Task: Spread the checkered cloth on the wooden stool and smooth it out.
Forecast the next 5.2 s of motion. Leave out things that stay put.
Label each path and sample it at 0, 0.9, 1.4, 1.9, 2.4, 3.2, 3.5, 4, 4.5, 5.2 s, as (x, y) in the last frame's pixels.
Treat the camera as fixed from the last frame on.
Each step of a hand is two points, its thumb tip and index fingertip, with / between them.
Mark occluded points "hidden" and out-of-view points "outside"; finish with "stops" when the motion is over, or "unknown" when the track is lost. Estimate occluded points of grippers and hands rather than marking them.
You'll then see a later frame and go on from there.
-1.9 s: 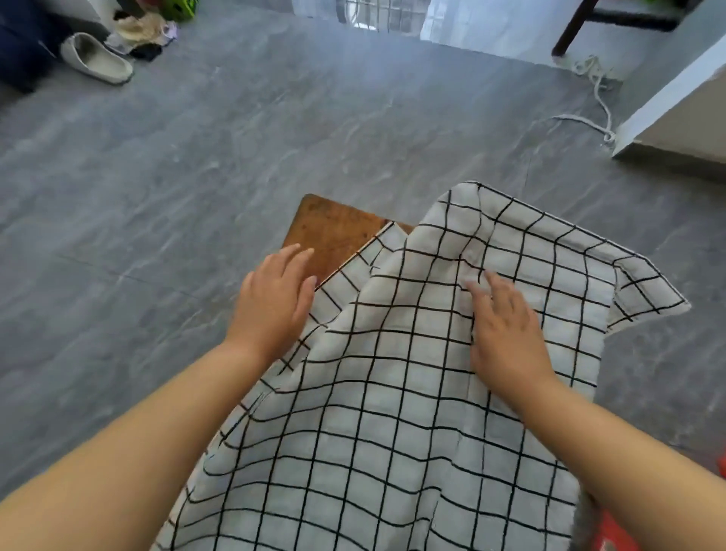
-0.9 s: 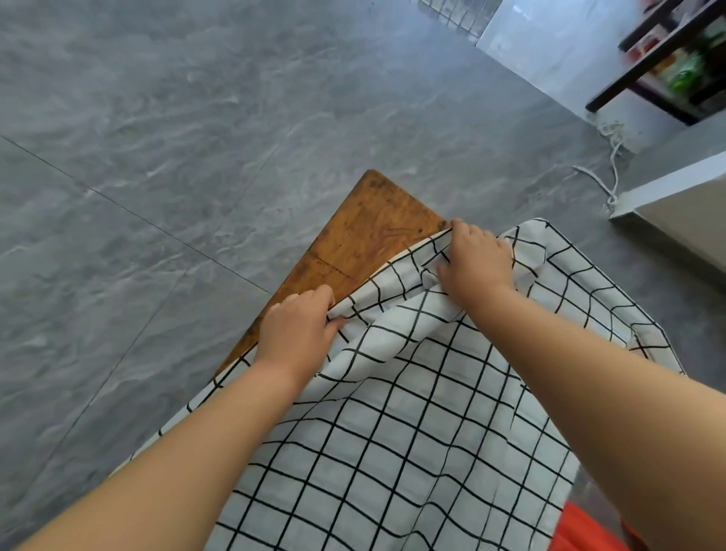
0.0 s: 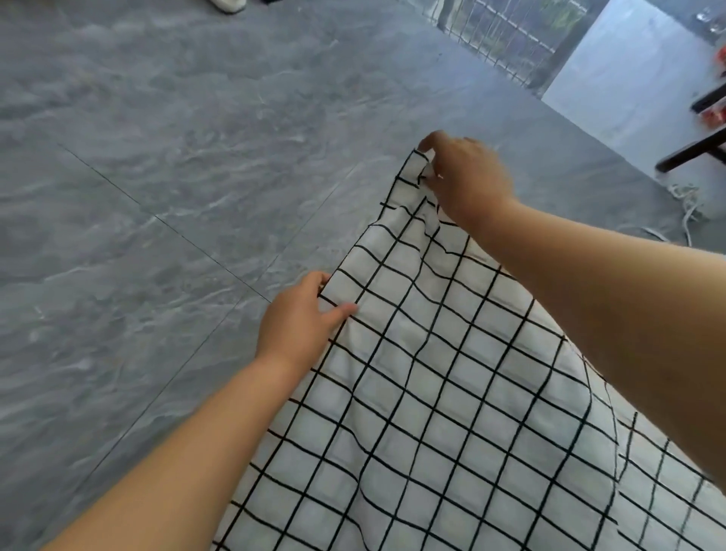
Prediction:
white checkered cloth: (437, 437) (460, 442) (459, 446) (444, 445) (473, 502) outside outside outside outside outside
left hand: (357, 298)/(338, 280) (360, 274)/(322, 293) (343, 263)/(339, 275) (345, 244)/(345, 251) (485, 462)/(492, 397) outside outside outside outside outside
right hand: (431, 169)/(426, 142) (552, 256)/(561, 268) (498, 283)/(496, 249) (512, 259)/(526, 234) (550, 412)/(575, 370) outside outside outside outside outside

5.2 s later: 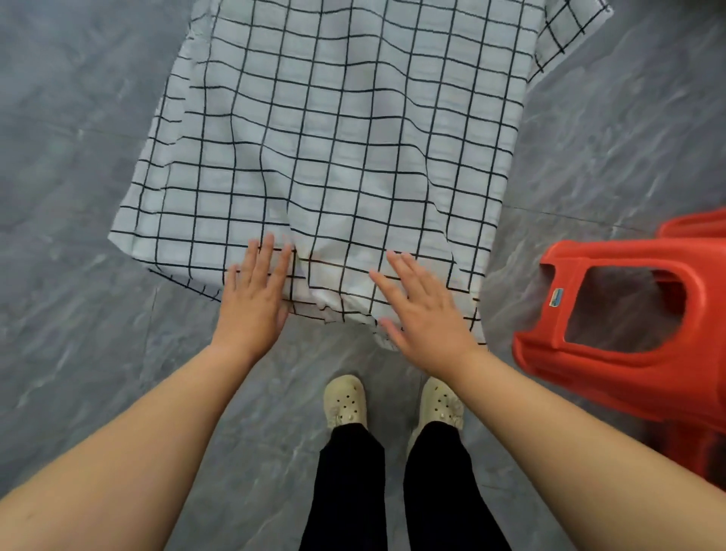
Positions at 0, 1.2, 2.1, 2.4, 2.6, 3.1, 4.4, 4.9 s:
white checkered cloth: (340, 142) (280, 117) (301, 122) (288, 118) (275, 115) (273, 115) (350, 108) (352, 110)
left hand: (285, 304)/(283, 245) (117, 234)/(114, 215) (115, 259)/(121, 251) (89, 245)/(89, 236) (65, 246)/(71, 240) (73, 232)/(69, 232) (390, 261)/(397, 199) (380, 299)/(386, 215)
right hand: (382, 318)/(377, 269) (292, 284)/(298, 257) (268, 290)/(293, 251) (268, 296)/(292, 250) (264, 299)/(294, 251) (263, 304)/(293, 248) (448, 284)/(476, 245) (460, 347)/(463, 327)

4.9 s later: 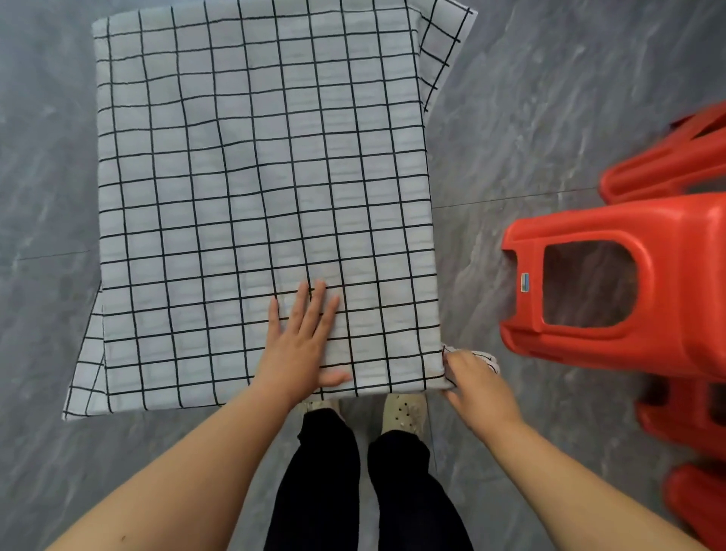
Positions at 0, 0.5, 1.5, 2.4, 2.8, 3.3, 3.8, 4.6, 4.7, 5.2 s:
white checkered cloth: (267, 199) (266, 195) (271, 159) (301, 124) (280, 107) (269, 151) (254, 168) (249, 183) (247, 181) (242, 178)
left hand: (351, 374)/(331, 291) (339, 354)/(324, 286) (317, 56)/(296, 21) (347, 9)/outside (280, 14)/outside (174, 21)/(163, 18) (130, 46)/(111, 16) (134, 49)/(104, 27) (131, 43)/(112, 30) (121, 42)/(62, 20)
right hand: (443, 389)/(441, 366) (461, 376)/(466, 318) (415, 19)/outside outside outside (350, 5)/(354, 9) (171, 38)/(160, 19) (109, 28)/(105, 32) (109, 29)/(112, 36) (106, 20)/(101, 2)

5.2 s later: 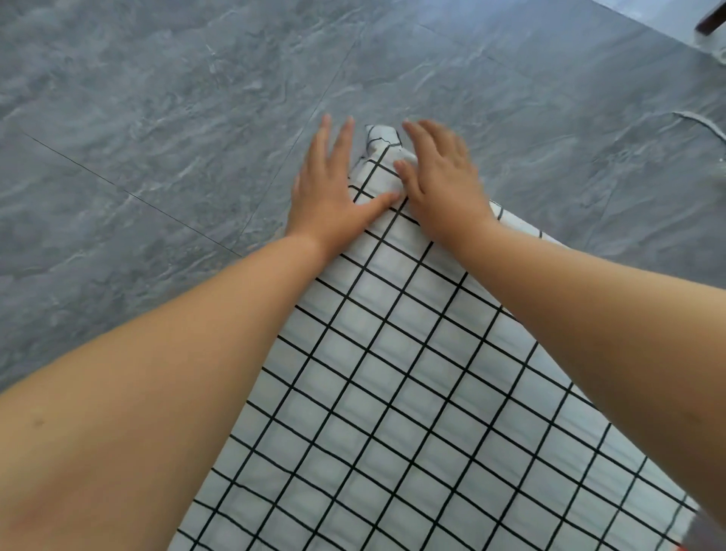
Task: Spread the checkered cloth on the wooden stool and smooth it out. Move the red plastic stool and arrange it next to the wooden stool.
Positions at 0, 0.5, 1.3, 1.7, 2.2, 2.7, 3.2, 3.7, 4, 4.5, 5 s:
white checkered cloth: (420, 426) (432, 440) (449, 482) (416, 497) (432, 531) outside (429, 550) outside (432, 546) outside (264, 229)
left hand: (397, 191)/(352, 124) (539, 383)/(543, 309) outside/(483, 505) outside/(466, 544) outside/(204, 516) outside/(140, 503) outside/(139, 495) outside outside outside outside
right hand: (399, 158)/(405, 127) (665, 365)/(692, 325) outside/(565, 501) outside/(525, 519) outside outside outside outside outside outside outside

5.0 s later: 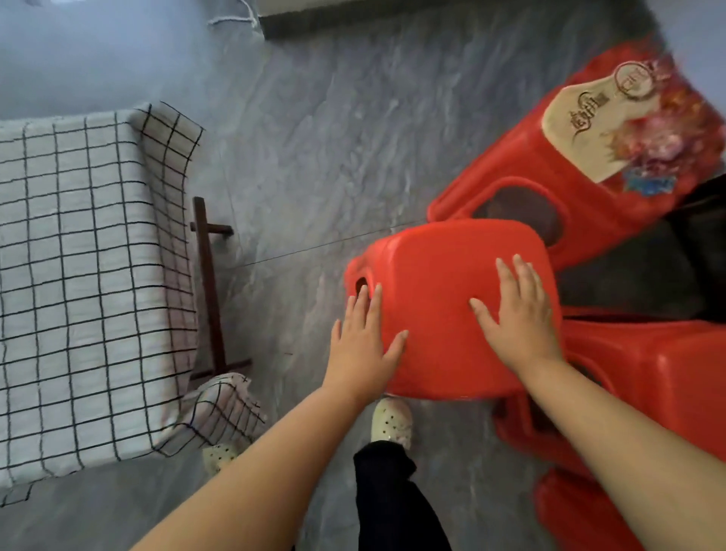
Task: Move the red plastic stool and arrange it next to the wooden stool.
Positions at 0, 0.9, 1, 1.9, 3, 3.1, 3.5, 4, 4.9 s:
plain red plastic stool: (459, 309) (407, 284) (384, 272) (291, 263) (323, 304) stops
red stool with floral seat: (601, 153) (601, 153) (601, 153) (601, 153) (631, 137) (636, 131) (583, 11) outside outside
left hand: (407, 328)/(377, 281) (360, 272)/(313, 249) (325, 256)/(278, 234) (351, 194)/(304, 167) (599, 103)/(568, 80) (614, 84)/(574, 88) outside/(510, 0) outside outside/(63, 13)
right hand: (474, 300)/(502, 266) (458, 242)/(492, 238) (425, 226)/(459, 221) (461, 197)/(475, 189) (691, 160)/(679, 177) (698, 148)/(677, 169) (637, 10)/(628, 26) outside outside

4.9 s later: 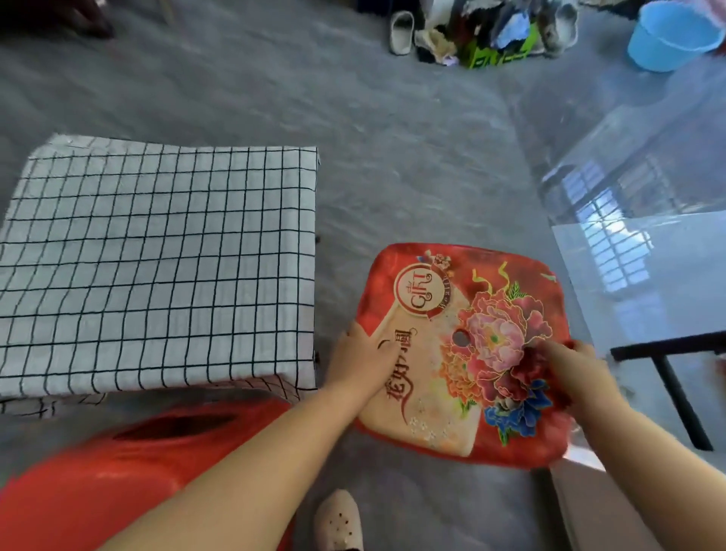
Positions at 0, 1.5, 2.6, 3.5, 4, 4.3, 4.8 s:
red stool with floral seat: (463, 347) (408, 292) hidden hidden hidden hidden hidden
left hand: (391, 341)/(370, 333) (164, 406)/(121, 373) unknown
right hand: (526, 338)/(539, 345) (333, 324)/(365, 306) unknown

